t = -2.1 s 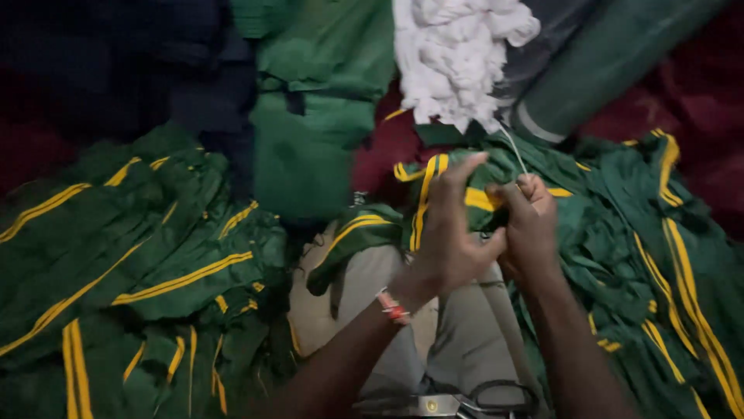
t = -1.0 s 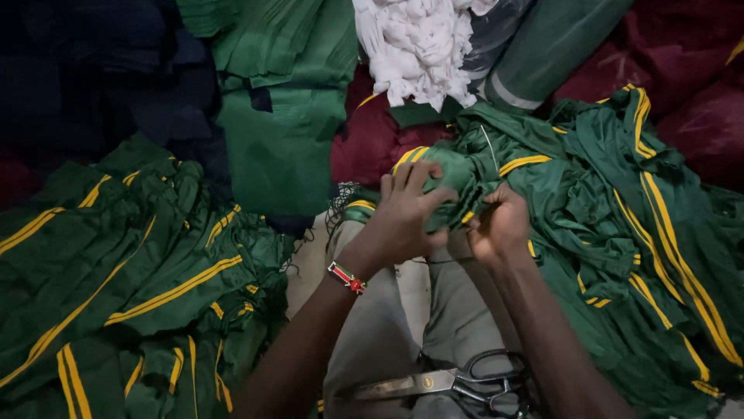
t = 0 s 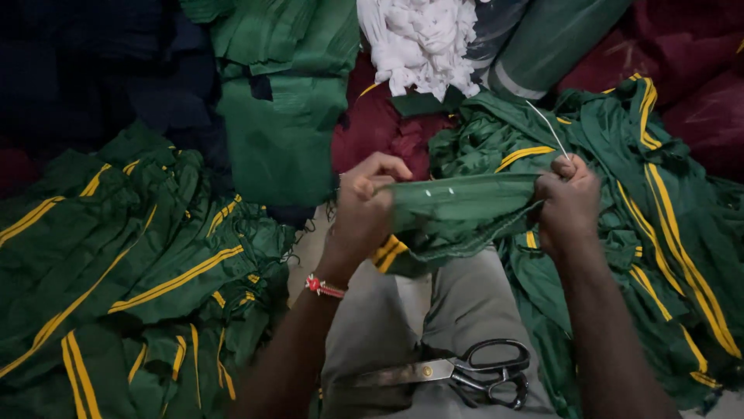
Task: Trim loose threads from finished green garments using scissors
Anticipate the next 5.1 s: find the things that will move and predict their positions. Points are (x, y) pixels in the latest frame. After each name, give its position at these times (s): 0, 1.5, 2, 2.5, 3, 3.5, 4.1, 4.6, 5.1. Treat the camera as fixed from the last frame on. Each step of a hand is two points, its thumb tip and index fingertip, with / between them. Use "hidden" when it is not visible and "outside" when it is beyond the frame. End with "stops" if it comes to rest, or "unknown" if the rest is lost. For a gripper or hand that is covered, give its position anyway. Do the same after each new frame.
green garment with yellow stripes: (459, 215) (432, 271) (434, 250) (437, 270) (435, 265) (445, 249) (447, 261) (456, 245) (448, 244)
left hand: (379, 165)/(405, 170) (435, 228)/(436, 209) (387, 229)/(400, 216) (427, 227)/(437, 217) (439, 220)/(437, 214) (431, 205)/(407, 221) (445, 202)/(442, 194) (436, 223)/(442, 213) (413, 232)/(433, 210)
right hand: (536, 187)/(561, 175) (441, 219)/(434, 215) (468, 200)/(471, 199) (422, 225)/(427, 205) (450, 204)/(465, 213) (509, 217)/(501, 225) (462, 197)/(461, 168) (495, 195)/(496, 202) (463, 213)/(479, 209)

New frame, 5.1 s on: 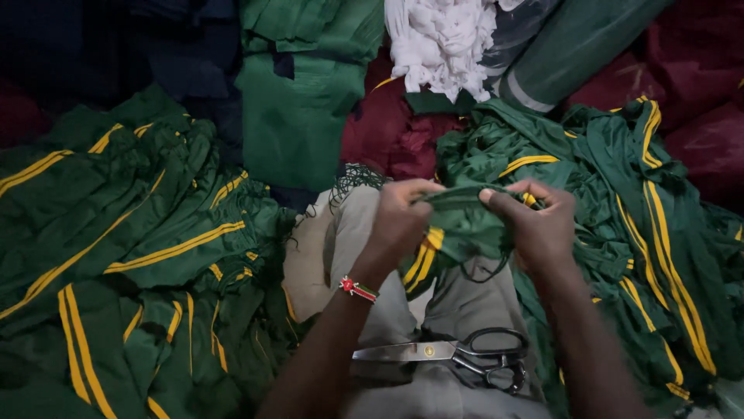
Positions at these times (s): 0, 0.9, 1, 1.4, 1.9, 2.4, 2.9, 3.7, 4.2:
green garment with yellow stripes: (465, 227) (444, 221) (435, 218) (468, 231) (470, 241) (452, 237) (461, 247) (472, 246) (461, 218)
left hand: (432, 212)/(454, 193) (422, 190)/(417, 206) (388, 176)/(392, 190) (435, 207)/(425, 236) (467, 195)/(463, 191) (408, 209)/(421, 192) (465, 189)/(469, 184) (480, 212)/(482, 199) (428, 190)/(426, 197)
right hand: (482, 198)/(497, 196) (507, 196)/(506, 203) (516, 201)/(523, 209) (546, 189)/(555, 182) (499, 168)/(528, 185) (477, 199)/(486, 188) (454, 191)/(458, 172) (476, 173)/(486, 193) (544, 184)/(554, 193)

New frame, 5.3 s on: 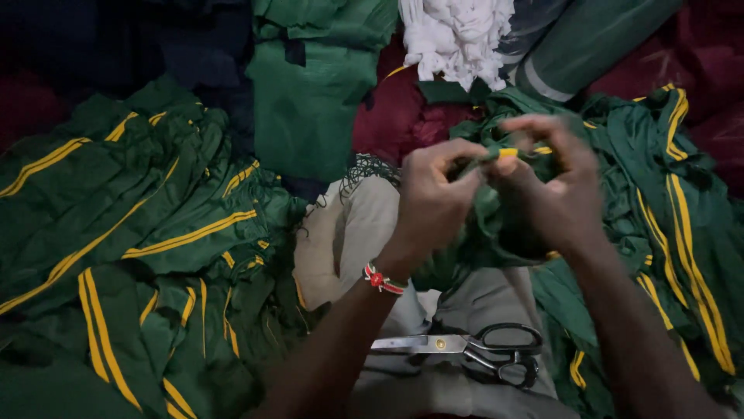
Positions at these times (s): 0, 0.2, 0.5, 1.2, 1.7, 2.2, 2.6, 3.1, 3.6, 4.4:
green garment with yellow stripes: (486, 221) (484, 209) (482, 216) (486, 231) (486, 224) (477, 209) (473, 227) (481, 208) (476, 199) (476, 227)
thin metal threading wire: hidden hidden hidden hidden (460, 189) (473, 192) (483, 194) (514, 160) (536, 162) hidden
left hand: (485, 168)/(492, 159) (449, 187)/(470, 154) (463, 193)/(474, 183) (475, 199)/(483, 201) (461, 175)/(440, 155) (501, 180)/(477, 149) (452, 173)/(482, 196) (497, 193)/(490, 197) (492, 210)/(488, 187) (506, 223)/(496, 231)
right hand: (502, 158)/(505, 130) (496, 163)/(504, 147) (523, 179)/(518, 182) (519, 184)/(528, 193) (539, 162)/(503, 183) (505, 182)/(487, 185) (506, 181)/(467, 175) (550, 154)/(517, 166) (577, 133)/(545, 157) (519, 163)/(522, 180)

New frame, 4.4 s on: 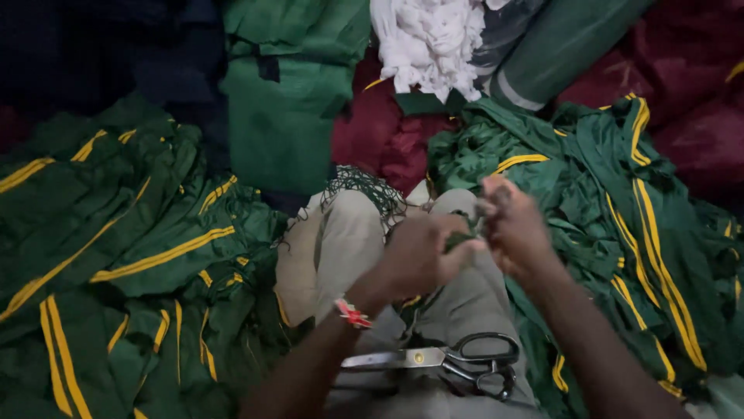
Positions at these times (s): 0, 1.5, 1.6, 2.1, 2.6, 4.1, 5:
green garment with yellow stripes: (448, 244) (447, 237) (448, 237) (415, 218) (445, 219) (433, 255) (433, 255)
black-handled scissors: (430, 358) (430, 358) (430, 358) (430, 358) (430, 358) (421, 360) (377, 269)
dark green drawstring cord: (363, 184) (335, 188) (328, 189) (332, 195) (335, 199) (361, 202) (335, 210)
left hand: (477, 241)/(468, 248) (428, 176)/(432, 176) (440, 178)/(435, 167) (377, 165)/(384, 172) (411, 155)/(399, 164) (371, 206)/(368, 230) (337, 249)/(342, 262)
right hand: (491, 178)/(494, 195) (506, 214)/(528, 219) (504, 209)/(515, 208) (444, 219)/(453, 211) (516, 231)/(528, 222) (486, 382)/(476, 362) (400, 303)/(427, 285)

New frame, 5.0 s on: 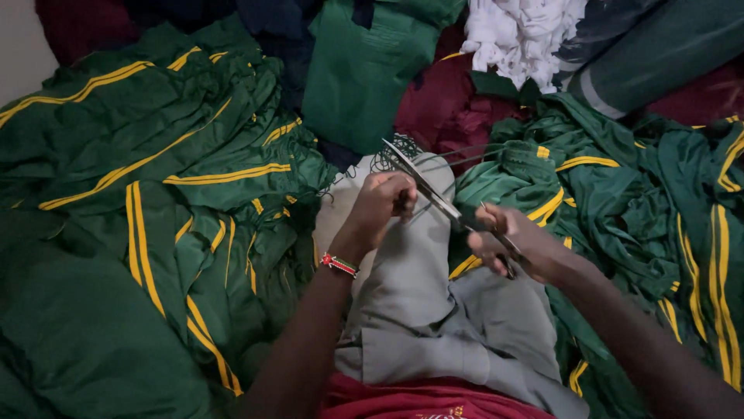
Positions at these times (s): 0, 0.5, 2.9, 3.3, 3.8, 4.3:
black-handled scissors: (448, 209) (486, 305) hidden hidden (492, 308) (492, 308)
thin metal threading wire: hidden hidden (457, 199) (486, 185) (537, 161) (551, 179)
dark green drawstring cord: (401, 161) (419, 145) (409, 152) (409, 152) (409, 152) (458, 120)
left hand: (413, 183)/(415, 197) (407, 138)/(414, 143) unknown
right hand: (465, 245)/(495, 234) (545, 346)/(535, 302) (470, 199)/(489, 205) (537, 134)/(546, 165) (554, 148)/(577, 156) (559, 163)/(565, 146)

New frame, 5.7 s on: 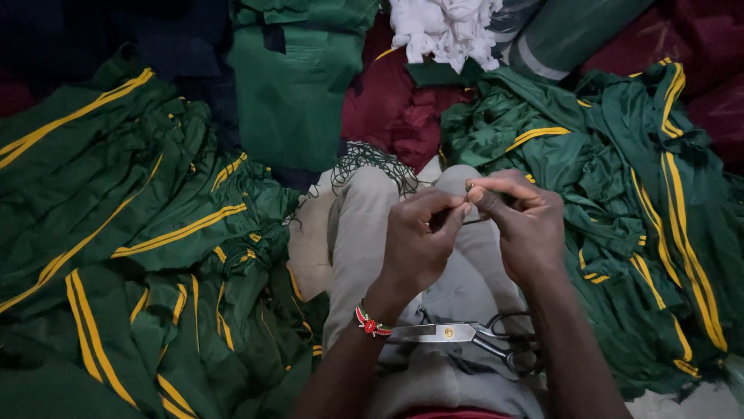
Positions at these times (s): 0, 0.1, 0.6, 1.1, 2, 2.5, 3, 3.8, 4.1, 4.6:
thin metal threading wire: (474, 196) (475, 194) (470, 202) (576, 164) (705, 140) (734, 135) (671, 140) hidden hidden (543, 78)
dark green drawstring cord: (372, 164) (373, 163) (375, 159) (391, 154) (419, 145) (423, 135) (416, 142) (391, 172) stops
green garment with yellow stripes: (665, 186) (665, 186) (665, 186) (665, 186) (665, 186) (665, 186) (662, 175) (542, 101) (378, 112) (416, 89)
left hand: (467, 201)/(465, 202) (469, 200)/(468, 202) (469, 201)/(467, 186) (472, 193)/(471, 184) (511, 224)/(501, 205) (454, 163)/(442, 182) (441, 170)/(429, 188) (338, 45)/(376, 84) (374, 66)/(360, 60) (419, 132)/(407, 111)
right hand: (468, 187)/(472, 179) (470, 189)/(473, 182) (471, 189)/(471, 189) (594, 160)/(593, 166) (611, 174)/(598, 203) (682, 158)/(707, 157) (649, 158)/(679, 154) (428, 61)/(446, 60) (413, 134)/(433, 132) (497, 105)/(519, 133)

